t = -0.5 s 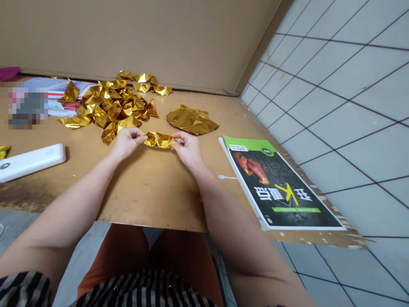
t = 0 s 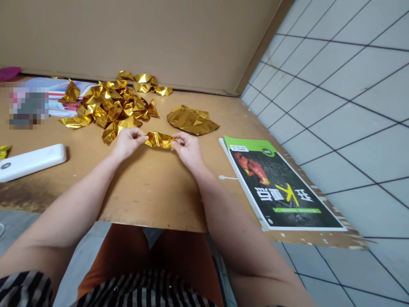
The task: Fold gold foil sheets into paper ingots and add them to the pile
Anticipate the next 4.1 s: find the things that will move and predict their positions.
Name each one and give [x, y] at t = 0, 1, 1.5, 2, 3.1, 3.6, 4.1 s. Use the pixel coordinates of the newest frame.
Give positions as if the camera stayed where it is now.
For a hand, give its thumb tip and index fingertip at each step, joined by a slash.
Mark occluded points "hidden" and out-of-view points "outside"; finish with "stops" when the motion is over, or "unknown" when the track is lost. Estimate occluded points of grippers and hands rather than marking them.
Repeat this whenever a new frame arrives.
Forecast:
gold foil paper ingot: [160, 141] [131, 120] hidden hidden hidden hidden hidden
gold foil sheet with pale back: [192, 120] [192, 120] [192, 120] [191, 118] [158, 133] [160, 144] [163, 145]
left hand: [151, 138]/[145, 140] [126, 120]/[123, 121] [141, 131]/[142, 129] [150, 145]/[152, 149] [147, 127]/[147, 132] [153, 133]/[152, 136] [143, 131]/[145, 132]
right hand: [170, 142]/[167, 140] [168, 135]/[171, 137] [182, 138]/[180, 134] [177, 129]/[179, 124] [175, 128]/[181, 136] [173, 137]/[174, 139] [180, 141]/[180, 141]

